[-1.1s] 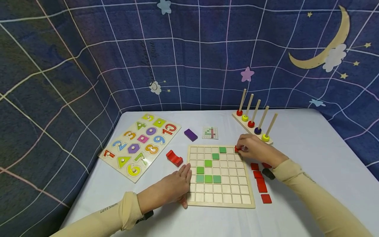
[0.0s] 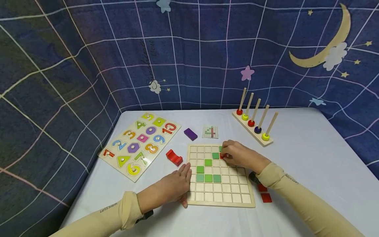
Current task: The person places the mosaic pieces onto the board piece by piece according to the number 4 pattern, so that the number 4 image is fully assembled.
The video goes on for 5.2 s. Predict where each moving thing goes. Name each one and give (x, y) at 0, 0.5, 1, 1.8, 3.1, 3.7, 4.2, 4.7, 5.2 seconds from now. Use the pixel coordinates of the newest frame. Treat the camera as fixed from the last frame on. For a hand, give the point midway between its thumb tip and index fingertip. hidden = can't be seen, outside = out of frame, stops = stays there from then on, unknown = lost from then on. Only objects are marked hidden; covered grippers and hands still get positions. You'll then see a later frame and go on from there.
red square mosaic tile: (255, 166) (255, 166) (254, 166) (233, 163) (224, 162) stops
red square mosaic tile: (258, 174) (258, 174) (258, 174) (258, 174) (258, 174) (258, 174) (257, 174) (247, 170) (225, 168)
right hand: (219, 158) (236, 158) (249, 169) (229, 165) (220, 166) (240, 169) (253, 176) (242, 174) (220, 173)

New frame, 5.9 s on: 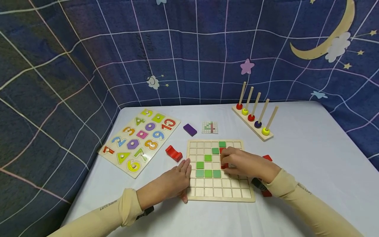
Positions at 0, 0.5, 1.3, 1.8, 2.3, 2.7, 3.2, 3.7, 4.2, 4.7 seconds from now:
red square mosaic tile: (267, 158) (267, 158) (266, 158) (255, 162) (227, 171) (224, 172) stops
right hand: (221, 170) (247, 163) (262, 162) (250, 164) (225, 172) (223, 173) (221, 172) (231, 171) (254, 179) (257, 183)

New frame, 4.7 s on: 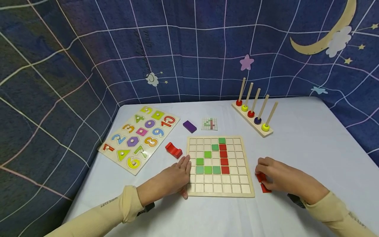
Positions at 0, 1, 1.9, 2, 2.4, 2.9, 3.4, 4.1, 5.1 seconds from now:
red square mosaic tile: (261, 177) (226, 178) stops
red square mosaic tile: (260, 170) (260, 170) (260, 170) (260, 170) (260, 170) (259, 170) (259, 170) (235, 182) (226, 187)
right hand: (256, 179) (223, 179) (222, 181) (222, 181) (241, 175) (257, 174) (257, 174) (234, 185) (225, 190)

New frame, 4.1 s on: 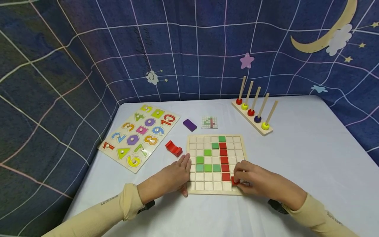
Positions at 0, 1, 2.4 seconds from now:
red square mosaic tile: (235, 180) (226, 185) (227, 186)
right hand: (234, 183) (225, 188) (261, 189)

